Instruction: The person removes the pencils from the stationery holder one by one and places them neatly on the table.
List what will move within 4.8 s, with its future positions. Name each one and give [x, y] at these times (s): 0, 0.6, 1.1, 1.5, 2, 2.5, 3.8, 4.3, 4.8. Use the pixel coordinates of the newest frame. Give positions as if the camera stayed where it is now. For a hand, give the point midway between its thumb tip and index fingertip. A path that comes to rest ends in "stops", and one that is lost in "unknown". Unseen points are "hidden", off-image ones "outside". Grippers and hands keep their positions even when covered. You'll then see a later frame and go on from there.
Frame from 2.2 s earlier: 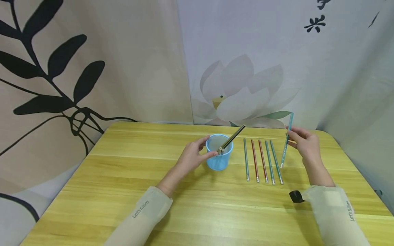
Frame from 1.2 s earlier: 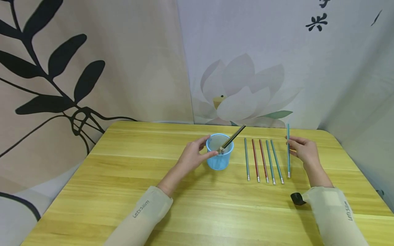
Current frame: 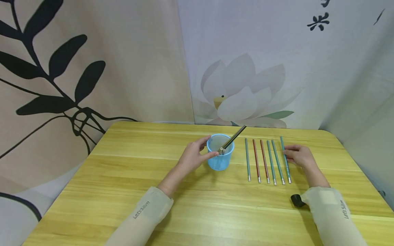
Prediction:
right hand: [280, 149] [279, 151] [279, 152] [278, 151] [280, 148] [279, 145] [261, 137] [247, 137] [231, 143]

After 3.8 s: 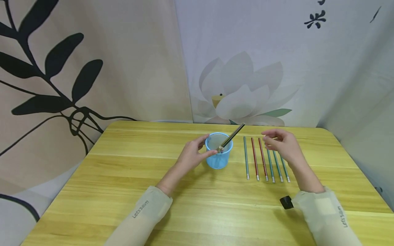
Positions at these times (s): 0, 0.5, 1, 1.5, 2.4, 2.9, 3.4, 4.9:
red pencil: hidden hidden hidden [222, 151] [226, 143] [235, 135] [248, 127] [295, 128]
right hand: [259, 135] [245, 136] [230, 141] [219, 148] [221, 143] [233, 133] [249, 121] [295, 114]

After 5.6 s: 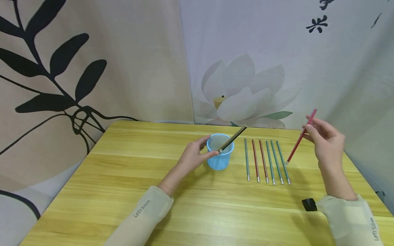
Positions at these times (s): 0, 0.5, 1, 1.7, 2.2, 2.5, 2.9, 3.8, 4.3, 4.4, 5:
red pencil: [301, 137] [304, 142] [304, 146] [303, 153] [296, 157] [293, 159] [293, 161] [295, 167] stops
right hand: [301, 121] [303, 126] [303, 130] [293, 139] [287, 144] [285, 147] [284, 148] [282, 148] [276, 143] [274, 142] [260, 139]

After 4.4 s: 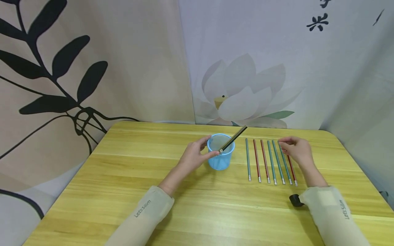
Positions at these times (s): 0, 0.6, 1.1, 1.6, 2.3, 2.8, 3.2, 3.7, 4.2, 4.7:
yellow pencil: [221, 152] [221, 152] [221, 152] [221, 152] [221, 152] [222, 149] [226, 145] [235, 135] [252, 124] [268, 127]
right hand: [275, 142] [260, 138] [240, 140] [224, 146] [216, 151] [217, 149] [222, 142] [233, 129] [251, 115] [268, 112]

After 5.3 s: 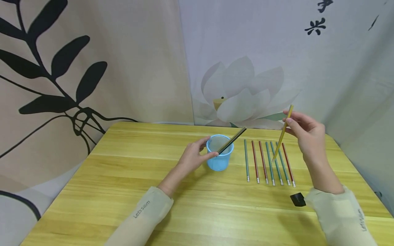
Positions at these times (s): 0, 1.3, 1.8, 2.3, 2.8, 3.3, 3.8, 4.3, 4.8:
yellow pencil: [283, 133] [299, 151] [298, 158] [297, 160] [296, 163] stops
right hand: [281, 116] [293, 131] [294, 139] [291, 143] [288, 146] [286, 149] [285, 149] [283, 145] [275, 142]

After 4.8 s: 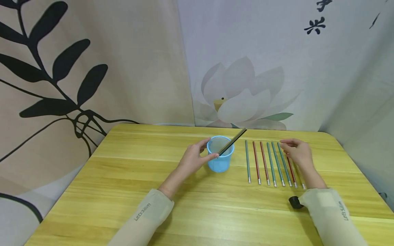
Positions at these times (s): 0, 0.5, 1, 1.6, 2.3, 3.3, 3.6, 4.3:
black pencil: [233, 141] [233, 141] [233, 141] [234, 141] [237, 139] [257, 130] [267, 128] [284, 131]
right hand: [276, 142] [265, 138] [248, 136] [233, 137] [236, 133] [267, 116] [277, 115] [290, 115]

